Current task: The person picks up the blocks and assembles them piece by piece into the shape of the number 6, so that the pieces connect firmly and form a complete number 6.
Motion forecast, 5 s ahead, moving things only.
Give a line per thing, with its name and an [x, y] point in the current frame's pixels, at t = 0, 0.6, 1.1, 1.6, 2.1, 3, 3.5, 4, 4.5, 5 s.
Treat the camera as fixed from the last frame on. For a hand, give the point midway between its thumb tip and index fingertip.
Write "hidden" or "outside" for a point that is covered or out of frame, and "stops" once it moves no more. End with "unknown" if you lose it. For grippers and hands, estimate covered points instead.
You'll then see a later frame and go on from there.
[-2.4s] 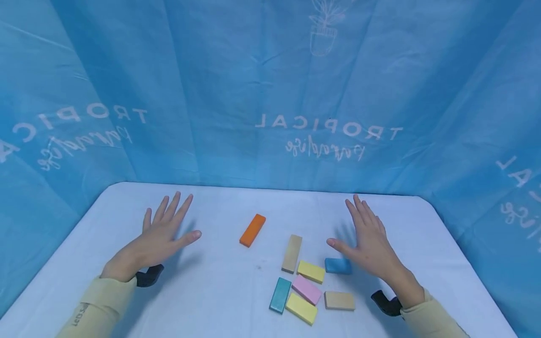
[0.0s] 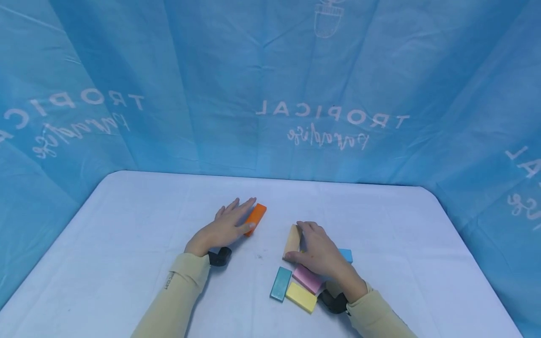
long plain wooden block: [292, 242] [292, 242] [293, 242] [290, 240] [290, 233] [292, 212] [292, 200] [285, 193] [279, 188] [275, 186]
right hand: [285, 237] [284, 241] [286, 241] [284, 239] [285, 233] [288, 212] [287, 200] [280, 192] [274, 187] [269, 186]

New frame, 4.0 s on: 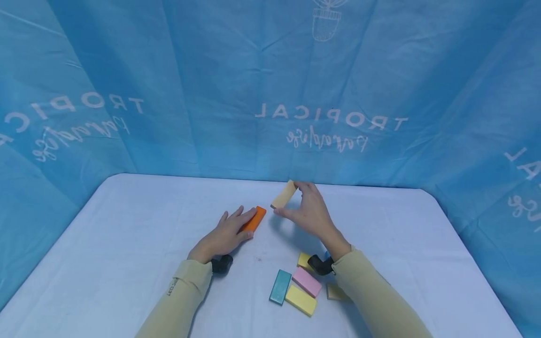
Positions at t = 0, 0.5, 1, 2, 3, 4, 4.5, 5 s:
long plain wooden block: [284, 195] [278, 190] [274, 188] [270, 194] [271, 196] stops
right hand: [279, 194] [273, 189] [269, 188] [266, 193] [267, 197] [271, 195] [277, 193] [280, 219]

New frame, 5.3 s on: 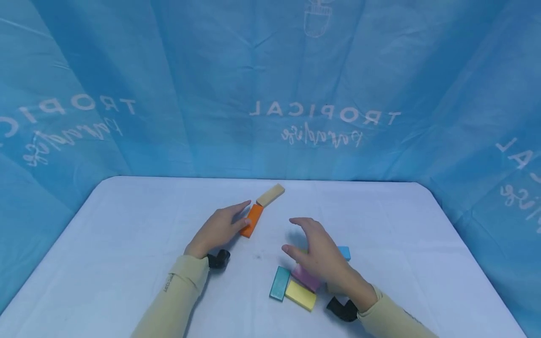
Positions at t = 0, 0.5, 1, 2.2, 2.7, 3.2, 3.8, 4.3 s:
teal block: [280, 283] [280, 283] [280, 283] [277, 278] [274, 268] [266, 258] [255, 249] [247, 250]
right hand: [280, 233] [275, 263] [272, 279] [267, 278] [263, 267] [257, 257] [247, 249] [239, 250]

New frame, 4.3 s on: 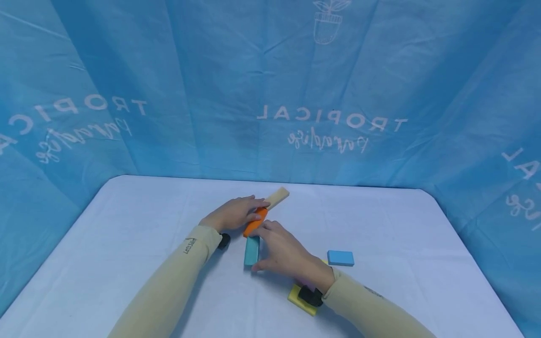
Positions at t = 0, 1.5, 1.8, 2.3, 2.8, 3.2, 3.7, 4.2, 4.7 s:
right hand: [244, 251] [239, 252] [238, 251] [240, 251] [241, 251] [259, 253] [278, 270] [290, 293] [293, 302]

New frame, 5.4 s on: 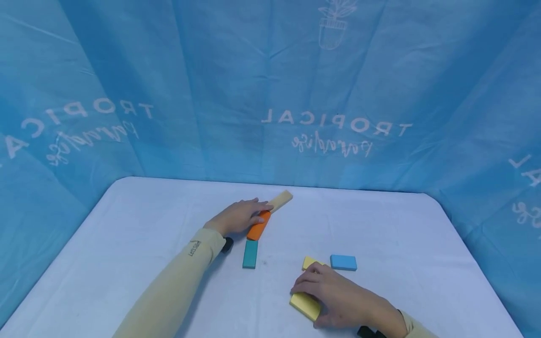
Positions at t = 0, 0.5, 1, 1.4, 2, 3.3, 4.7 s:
yellow block: [306, 305] [298, 303] [283, 292] [272, 287] [263, 287] [260, 285] [260, 281]
right hand: [294, 309] [287, 304] [273, 292] [261, 288] [253, 288] [249, 286] [256, 283]

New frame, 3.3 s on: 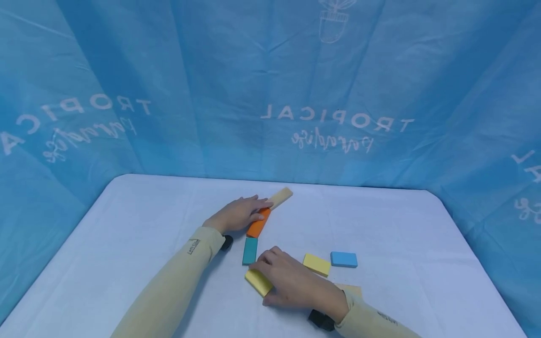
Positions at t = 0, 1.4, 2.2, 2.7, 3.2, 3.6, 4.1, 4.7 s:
right hand: [249, 283] [256, 280] [284, 273] [297, 274] [302, 281] stops

